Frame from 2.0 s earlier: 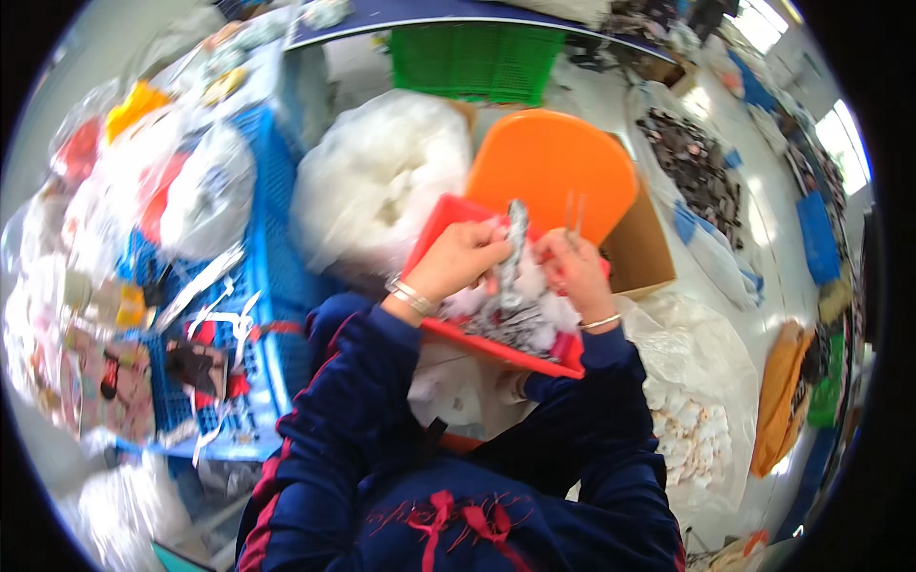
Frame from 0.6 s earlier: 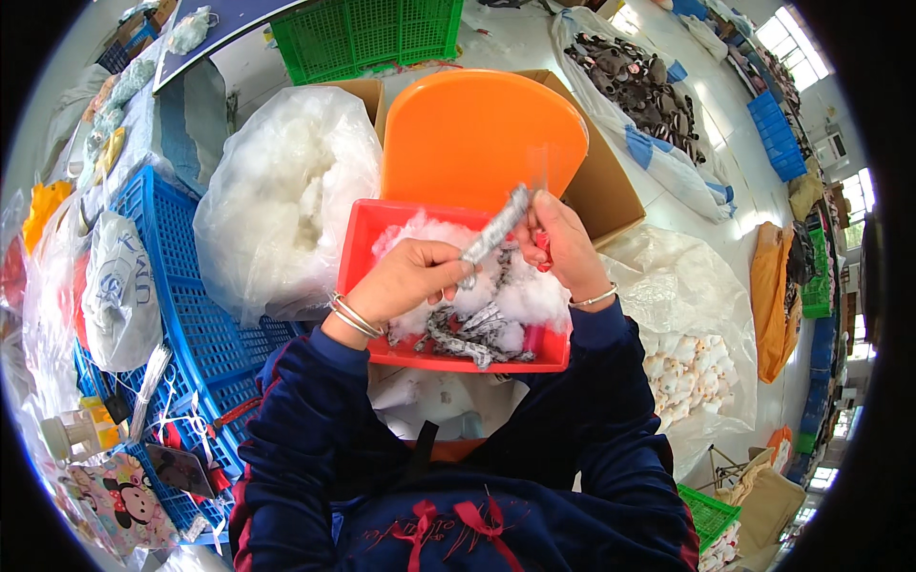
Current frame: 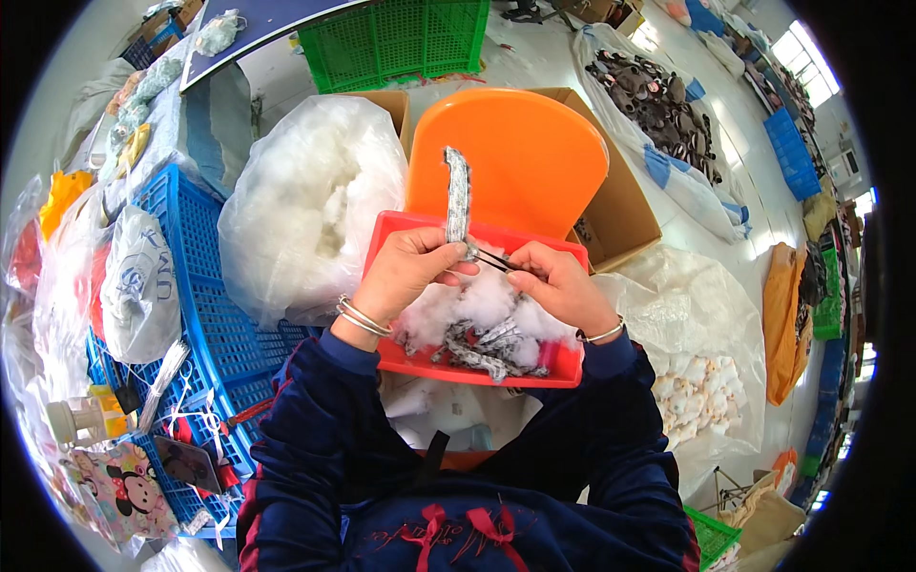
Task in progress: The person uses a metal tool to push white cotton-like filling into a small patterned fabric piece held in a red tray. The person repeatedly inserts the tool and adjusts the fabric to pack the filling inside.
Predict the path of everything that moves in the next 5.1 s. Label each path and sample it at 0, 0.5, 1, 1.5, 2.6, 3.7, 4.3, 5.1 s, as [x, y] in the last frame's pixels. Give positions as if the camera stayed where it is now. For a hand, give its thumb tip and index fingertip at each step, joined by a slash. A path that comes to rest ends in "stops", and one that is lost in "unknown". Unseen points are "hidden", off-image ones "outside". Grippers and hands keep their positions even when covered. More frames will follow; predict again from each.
metal tweezers: [495, 260] [496, 262] [493, 273] [502, 269] [496, 274] [489, 258] [486, 259] [526, 226]
gray patterned fabric piece: [458, 200] [459, 203] [467, 241] [456, 218] [465, 242] [475, 220] [456, 202] [428, 199]
left hand: [460, 244]/[471, 248] [463, 249]/[466, 256] [469, 261]/[463, 275] [465, 265]/[471, 269] [469, 261]/[463, 278] [478, 241]/[495, 252] [472, 238]/[487, 247] [453, 245]/[454, 260]
right hand: [514, 279]/[513, 272] [516, 276]/[519, 275] [509, 285]/[515, 282] [517, 285]/[519, 280] [513, 287]/[519, 284] [496, 274]/[499, 279] [493, 275]/[497, 281] [538, 250]/[534, 257]

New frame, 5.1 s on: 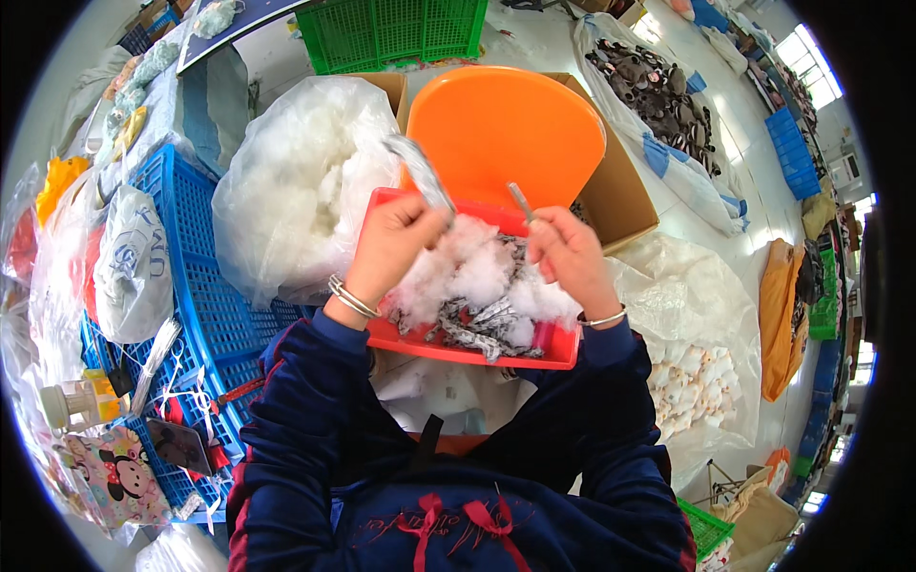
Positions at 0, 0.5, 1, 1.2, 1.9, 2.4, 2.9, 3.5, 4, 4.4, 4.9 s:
metal tweezers: [521, 203] [562, 214] [532, 238] [524, 235] [519, 224] [526, 209] [508, 236] [492, 235] [495, 241] stops
gray patterned fabric piece: [422, 174] [487, 228] [485, 223] [494, 233] [479, 216] [422, 183] [427, 186] [440, 192] [427, 182] [428, 181] [446, 205]
clump of white cotton filling: [479, 269] [479, 269] [531, 284] [528, 289] [511, 290] [476, 253] [478, 256] [484, 266] [475, 259] [493, 252] [481, 262]
left hand: [447, 221]/[447, 236] [489, 271]/[477, 273] [492, 265]/[492, 275] [499, 273]/[498, 283] [491, 257]/[497, 261] [438, 208]/[449, 215] [447, 213]/[454, 223] [457, 218]/[451, 247] [453, 216]/[452, 241] [481, 234]/[478, 260] [472, 224]/[478, 240]
right hand: [533, 227]/[528, 235] [552, 237]/[559, 230] [528, 272]/[527, 266] [520, 261]/[518, 257] [507, 250]/[508, 245] [535, 238]/[534, 230] [522, 254]/[527, 246] [513, 249]/[519, 247] [510, 255]/[517, 255] [495, 253]/[499, 257] [493, 255]/[498, 259]

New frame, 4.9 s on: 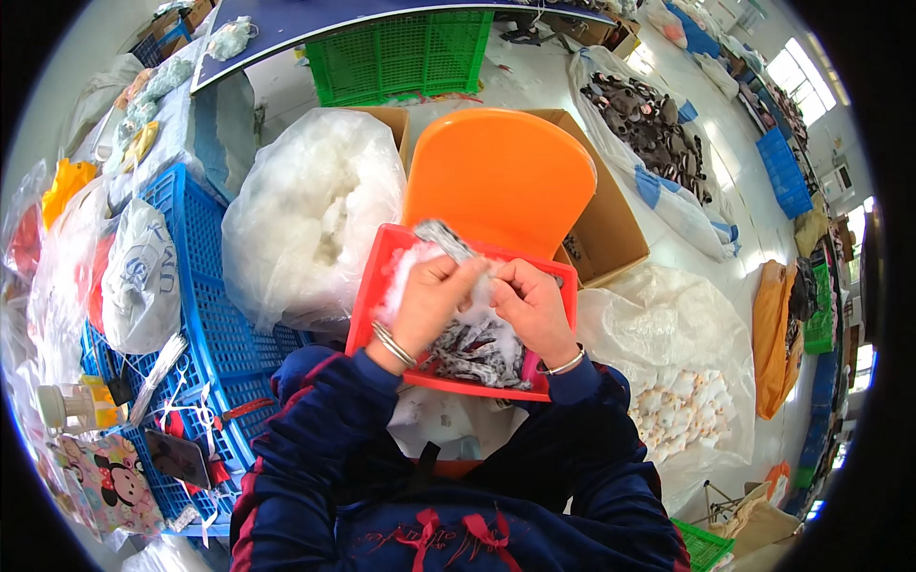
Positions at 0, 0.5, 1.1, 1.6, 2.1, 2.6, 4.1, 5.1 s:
metal tweezers: [495, 276] [490, 275] [489, 277] [481, 267] [486, 276] [484, 276] [579, 223] [541, 255]
gray patterned fabric piece: [447, 240] [460, 254] [457, 256] [428, 231] [448, 246] [452, 247] [519, 269] hidden
left hand: [471, 258]/[476, 273] [474, 262]/[473, 283] [462, 255]/[449, 279] [434, 229]/[436, 243] [449, 238]/[456, 255] [453, 244]/[465, 257] [496, 297]/[504, 307] [484, 347]/[477, 345]
right hand: [490, 288]/[494, 291] [489, 288]/[495, 293] [489, 291]/[492, 298] [497, 287]/[505, 276] [490, 287]/[498, 286] [485, 284]/[493, 285] [542, 246]/[537, 249] [533, 275]/[538, 277]

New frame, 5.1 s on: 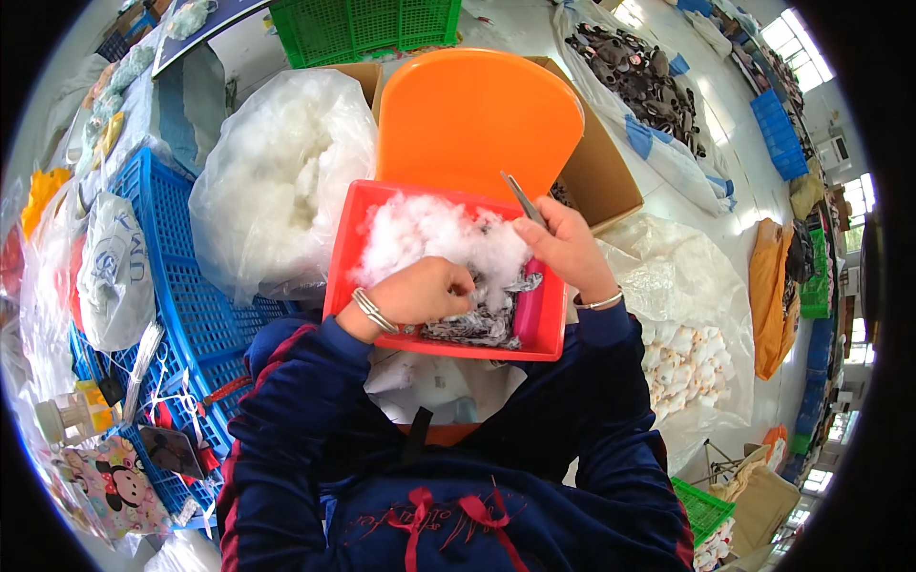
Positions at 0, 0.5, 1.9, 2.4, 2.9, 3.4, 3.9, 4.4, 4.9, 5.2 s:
metal tweezers: [525, 203] [507, 198] [473, 218] [466, 219] [469, 223] [475, 222] [472, 230] [463, 229] [463, 225] [451, 223]
gray patterned fabric piece: hidden [470, 239] [402, 178] [398, 175] [401, 176] [406, 177] [403, 186] [405, 185] [420, 179] [427, 179]
left hand: [469, 305]/[462, 303] [446, 242]/[444, 253] [436, 202]/[446, 213] [433, 200]/[441, 210] [433, 198]/[445, 214] [431, 200]/[440, 203] [435, 213]/[423, 234] [437, 211]/[440, 228] [431, 203]/[430, 226] [429, 201]/[435, 217]
right hand: [517, 225]/[523, 227] [488, 240]/[487, 231] [487, 235]/[489, 225] [486, 238]/[493, 232] [488, 239]/[497, 234] [494, 238]/[503, 234] [497, 244]/[507, 242] [473, 246]/[484, 249] [476, 243]/[485, 243] [465, 243]/[473, 247]

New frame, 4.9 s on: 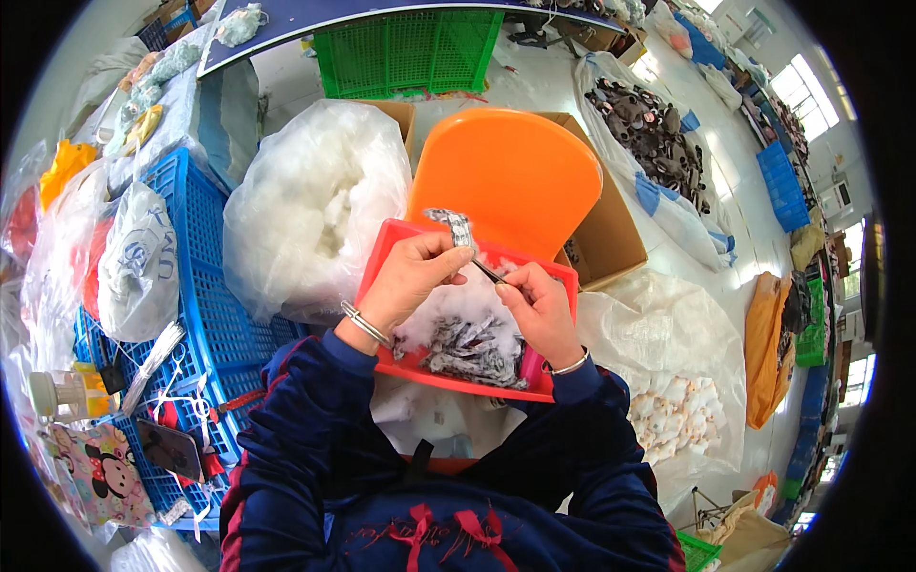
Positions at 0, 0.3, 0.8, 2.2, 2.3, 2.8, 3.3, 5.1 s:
metal tweezers: [488, 272] [478, 269] [476, 259] [482, 268] [482, 267] [547, 247] [533, 263] [519, 281]
gray patterned fabric piece: [457, 226] [462, 227] [457, 219] [445, 225] [446, 225] [483, 277] [469, 251] [450, 240]
clump of white cotton filling: [465, 302] [465, 302] [465, 302] [465, 302] [465, 302] [465, 302] [519, 299] [496, 283]
left hand: [464, 249]/[460, 270] [462, 247]/[466, 263] [464, 239]/[469, 260] [474, 251]/[469, 272] [472, 248]/[465, 270] [489, 302]/[470, 308] [484, 284]/[475, 291] [480, 272]/[470, 290]
right hand: [498, 290]/[507, 290] [489, 288]/[495, 293] [481, 280]/[484, 287] [484, 277]/[490, 281] [487, 278]/[492, 281] [555, 271]/[556, 273] [528, 297]/[520, 282] [519, 290]/[525, 287]

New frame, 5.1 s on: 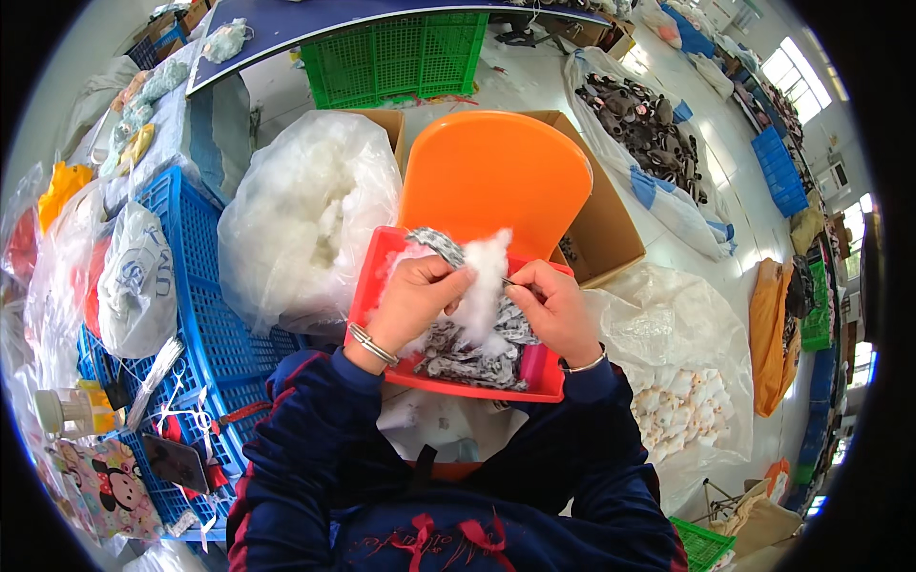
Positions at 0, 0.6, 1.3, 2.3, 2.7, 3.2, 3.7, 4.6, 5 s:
metal tweezers: [511, 283] [509, 280] [503, 264] [497, 274] [513, 265] [534, 254] [555, 242] stops
gray patterned fabric piece: [439, 245] [422, 227] [407, 223] [439, 240] [449, 252] [456, 251] [472, 267] [500, 280] [498, 278]
clump of white cotton filling: [482, 286] [469, 276] [459, 274] [476, 278] [474, 287] [478, 284] [472, 322] stops
left hand: [471, 275]/[462, 294] [456, 252]/[454, 273] [443, 244]/[446, 263] [457, 247]/[455, 276] [460, 256]/[462, 271] [468, 262]/[463, 286] [477, 280]/[485, 284] [482, 307]/[497, 310] [478, 299]/[485, 305]
right hand: [512, 291]/[518, 288] [514, 290]/[519, 289] [516, 287]/[520, 281] [494, 285]/[499, 283] [492, 290]/[491, 286] [485, 292]/[482, 289] [520, 276]/[519, 275] [523, 260]/[521, 264] [522, 261]/[520, 264]

